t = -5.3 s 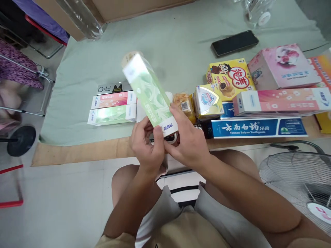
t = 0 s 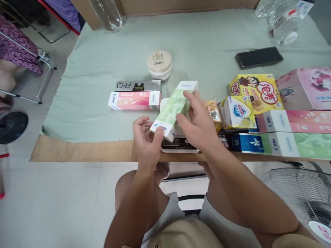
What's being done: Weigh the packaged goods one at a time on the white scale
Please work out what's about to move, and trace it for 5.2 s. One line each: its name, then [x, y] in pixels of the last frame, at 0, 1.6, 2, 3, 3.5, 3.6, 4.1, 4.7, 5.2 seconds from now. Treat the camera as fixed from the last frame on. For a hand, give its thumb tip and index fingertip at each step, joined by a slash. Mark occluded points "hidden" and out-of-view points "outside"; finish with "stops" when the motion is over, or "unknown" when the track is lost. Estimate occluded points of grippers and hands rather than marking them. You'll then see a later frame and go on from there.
green toothpaste box: [174, 110] [304, 74] [275, 64] [280, 83] [280, 81] stops
pink toothpaste box: [134, 100] [134, 100] [134, 100] [134, 100] [134, 100] [134, 100] [133, 106] [132, 114] [141, 106]
left hand: [161, 127]/[149, 120] outside/[271, 52] [276, 40]/[269, 45] [273, 61]/[267, 57] [282, 1]/[279, 18] [161, 49]/[168, 58] unknown
right hand: [179, 114]/[180, 91] [301, 99]/[290, 63] unknown

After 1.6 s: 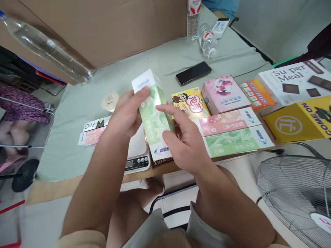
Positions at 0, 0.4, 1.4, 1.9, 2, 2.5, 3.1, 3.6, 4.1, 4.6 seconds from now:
green toothpaste box: [154, 116] [185, 88] [201, 98] [197, 96] stops
pink toothpaste box: [93, 136] [93, 136] [93, 136] [93, 136] [93, 136] [95, 143] [98, 150] [92, 147] [131, 139] [128, 134]
left hand: [150, 84]/[151, 96] [181, 71]/[178, 75] [193, 81]/[189, 79] [125, 80]/[131, 86] [61, 127]/[67, 130] unknown

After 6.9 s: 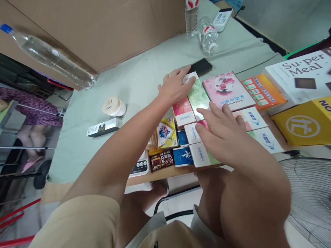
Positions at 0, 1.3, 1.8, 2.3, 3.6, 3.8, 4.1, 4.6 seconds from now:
silver and black R&O box: [104, 127] [105, 131] [103, 132] [123, 148] [128, 160] [180, 104] [216, 88] [209, 95]
right hand: [199, 123]/[195, 115] [105, 160]/[112, 147] [101, 136]/[107, 127] unknown

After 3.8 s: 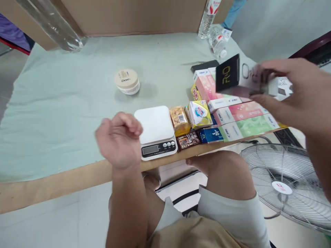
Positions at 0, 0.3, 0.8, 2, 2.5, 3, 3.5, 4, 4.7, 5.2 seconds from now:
silver and black R&O box: [247, 77] [245, 79] [229, 87] stops
clear packet of crackers: [178, 117] [178, 117] [178, 117] [145, 129] [143, 127] [150, 125] [115, 129] [125, 134] [127, 132] [127, 132]
yellow soap packet: [183, 130] [183, 130] [183, 130] [183, 130] [183, 130] [183, 130] [183, 130] [183, 130] [179, 121] [178, 112]
left hand: [110, 112]/[130, 132] [197, 114]/[192, 130] [183, 106]/[169, 129] [99, 122]/[93, 152] [119, 113]/[112, 144] [144, 120]/[144, 133] [116, 124]/[115, 126] [125, 130]/[120, 130] [117, 125]/[114, 125] [115, 125]/[112, 126]
right hand: [247, 97]/[244, 75] [246, 88]/[243, 73] [233, 110]/[227, 94] [154, 139]/[148, 121] unknown

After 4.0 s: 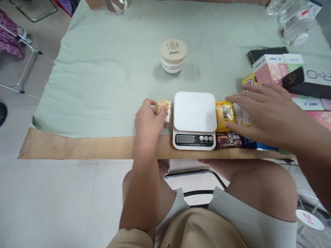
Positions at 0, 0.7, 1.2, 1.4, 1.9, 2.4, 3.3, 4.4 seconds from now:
yellow soap packet: [226, 116] [223, 112] [228, 102] [241, 95] [195, 113] [192, 107] [164, 105] [163, 104]
brown cocoa bar: [230, 141] [230, 141] [230, 141] [230, 141] [230, 141] hidden hidden [229, 151]
left hand: [163, 108]/[158, 107] [158, 100]/[155, 100] [157, 100]/[153, 100] [158, 101]/[155, 100] [188, 113]/[187, 111] [188, 113]/[187, 107] [159, 103]/[156, 100] [174, 94]/[173, 113]
right hand: [226, 121]/[222, 105] [217, 126]/[214, 105] [228, 113]/[224, 90] [228, 115]/[232, 80] [199, 124]/[199, 95] [198, 116]/[197, 101] [198, 123]/[194, 111] [233, 155]/[223, 143]

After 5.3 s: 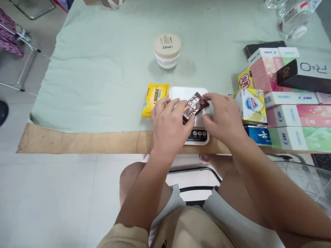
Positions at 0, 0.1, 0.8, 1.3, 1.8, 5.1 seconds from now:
brown cocoa bar: [193, 107] [193, 108] [131, 129] [151, 130] stops
left hand: [191, 115]/[190, 107] [190, 117]/[190, 107] [128, 141]/[126, 124] [140, 140]/[141, 129] [218, 138]/[220, 138] [209, 162]/[199, 135]
right hand: [207, 114]/[200, 99] [206, 115]/[200, 99] [204, 120]/[198, 105] [208, 119]/[203, 109] [223, 130]/[217, 117] unknown

